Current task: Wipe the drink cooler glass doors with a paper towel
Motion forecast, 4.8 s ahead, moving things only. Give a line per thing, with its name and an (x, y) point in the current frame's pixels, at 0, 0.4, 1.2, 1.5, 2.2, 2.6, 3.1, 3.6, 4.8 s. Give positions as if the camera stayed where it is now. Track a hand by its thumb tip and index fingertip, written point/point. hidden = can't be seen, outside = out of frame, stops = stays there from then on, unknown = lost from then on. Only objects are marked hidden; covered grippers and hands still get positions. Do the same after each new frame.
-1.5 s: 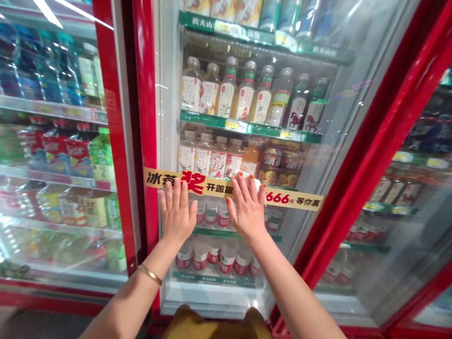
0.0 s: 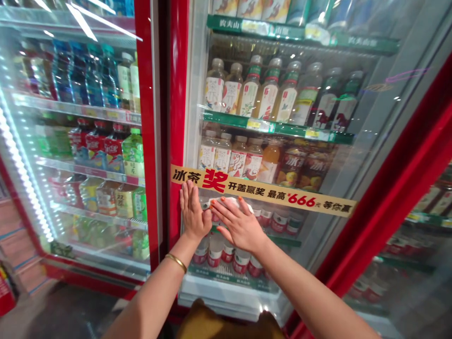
white paper towel: (229, 205) (238, 205) (316, 218) (320, 237) (280, 206) (299, 195) (279, 197) (278, 199) (301, 187)
left hand: (208, 209)/(196, 187) (207, 204)/(200, 186) (241, 201)/(252, 184) (244, 200)/(255, 184) (245, 201)/(254, 184) (245, 201)/(254, 183) (246, 201)/(254, 184) (246, 201)/(254, 184) (239, 200)/(238, 180)
right hand: (221, 222)/(212, 203) (228, 221)/(225, 201) (288, 234)/(307, 221) (289, 240)/(309, 229) (269, 222)/(281, 202) (280, 214)/(295, 195) (264, 210)/(272, 189) (263, 210)/(272, 189) (275, 205)/(293, 188)

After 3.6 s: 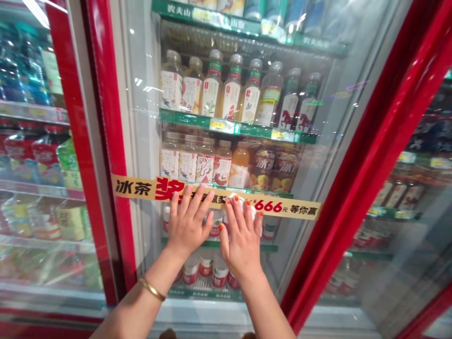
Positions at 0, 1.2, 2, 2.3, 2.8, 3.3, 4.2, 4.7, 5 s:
white paper towel: (244, 207) (266, 192) (219, 218) (207, 183) (182, 161) (170, 162) (169, 144) (237, 188) (309, 201)
left hand: (211, 212)/(213, 193) (202, 212)/(194, 190) (173, 205)/(171, 183) (172, 206)/(169, 184) (170, 207)/(163, 187) (173, 207)/(163, 185) (175, 206)/(163, 184) (175, 206)/(160, 185) (175, 206)/(160, 185)
right hand: (230, 221)/(236, 197) (242, 214)/(257, 194) (205, 231)/(201, 209) (188, 204)/(187, 178) (169, 188)/(162, 161) (145, 190)/(138, 163) (137, 170)/(133, 139) (223, 205)/(230, 180) (276, 215)/(300, 197)

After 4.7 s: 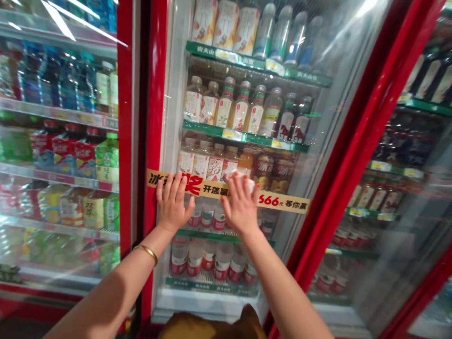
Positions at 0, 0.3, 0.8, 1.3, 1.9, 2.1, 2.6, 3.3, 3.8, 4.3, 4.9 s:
white paper towel: (244, 184) (302, 196) (298, 221) (299, 207) (277, 202) (283, 220) (302, 212) (272, 202) (278, 202) (281, 202) (269, 189)
left hand: (193, 197)/(186, 178) (193, 197)/(186, 179) (191, 196)/(187, 179) (190, 199)/(188, 181) (213, 194)/(213, 174) (223, 196)/(227, 177) (257, 199)/(266, 181) (239, 194)/(249, 176) (238, 195)/(247, 177) (211, 196)/(216, 178) (209, 197)/(210, 180)
right hand: (233, 197)/(239, 177) (275, 207)/(294, 193) (275, 225)/(294, 214) (275, 216)/(291, 202) (259, 213)/(272, 197) (261, 223)/(271, 206) (277, 214)/(292, 199) (255, 212)/(263, 194) (259, 209)/(267, 190) (256, 210)/(265, 192) (242, 202)/(256, 184)

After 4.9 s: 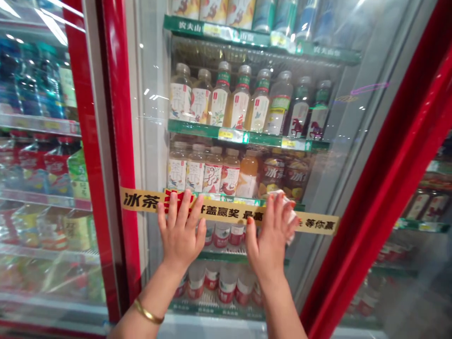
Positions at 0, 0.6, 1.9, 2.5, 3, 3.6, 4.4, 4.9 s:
white paper towel: (282, 207) (237, 222) (309, 238) (245, 226) (187, 232) (185, 246) (244, 228) (271, 244)
left hand: (203, 217)/(202, 198) (201, 218)/(202, 199) (197, 223)/(198, 204) (186, 234)/(180, 209) (168, 250)/(145, 239) (170, 272)/(138, 249) (171, 255)/(144, 241) (208, 227)/(204, 206)
right hand: (246, 223)/(264, 201) (218, 242)/(225, 218) (274, 252)/(296, 237) (223, 248)/(237, 226) (176, 256)/(168, 235) (166, 270)/(152, 254) (224, 247)/(229, 226) (252, 259)/(267, 239)

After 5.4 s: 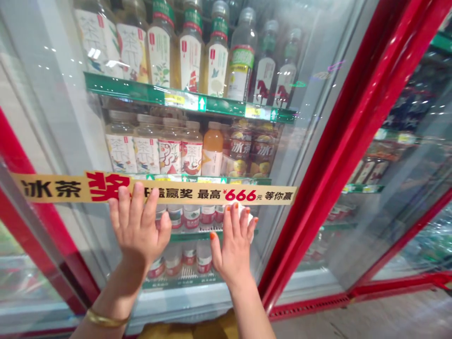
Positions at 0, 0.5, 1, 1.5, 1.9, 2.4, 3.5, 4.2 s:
white paper towel: (242, 214) (239, 222) (235, 218) (242, 214) (216, 191) (201, 177) (177, 193) (106, 149)
left hand: (167, 214)/(155, 192) (167, 214)/(156, 194) (168, 214)/(157, 194) (168, 214)/(156, 193) (168, 213)/(155, 194) (167, 214)/(154, 194) (125, 212)/(99, 187) (101, 229)/(55, 204)
right hand: (225, 230)/(238, 209) (220, 234)/(234, 212) (214, 231)/(219, 207) (217, 222)/(223, 200) (193, 210)/(197, 180) (178, 202)/(177, 169) (148, 222)/(123, 197) (78, 196)/(44, 162)

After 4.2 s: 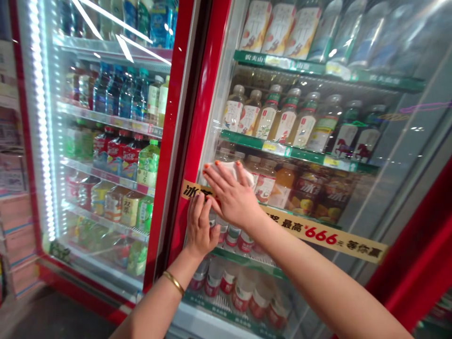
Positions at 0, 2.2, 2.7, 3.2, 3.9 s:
white paper towel: (233, 174) (369, 199) (407, 127) outside outside
right hand: (211, 199)/(205, 176) (324, 218)/(341, 194) unknown

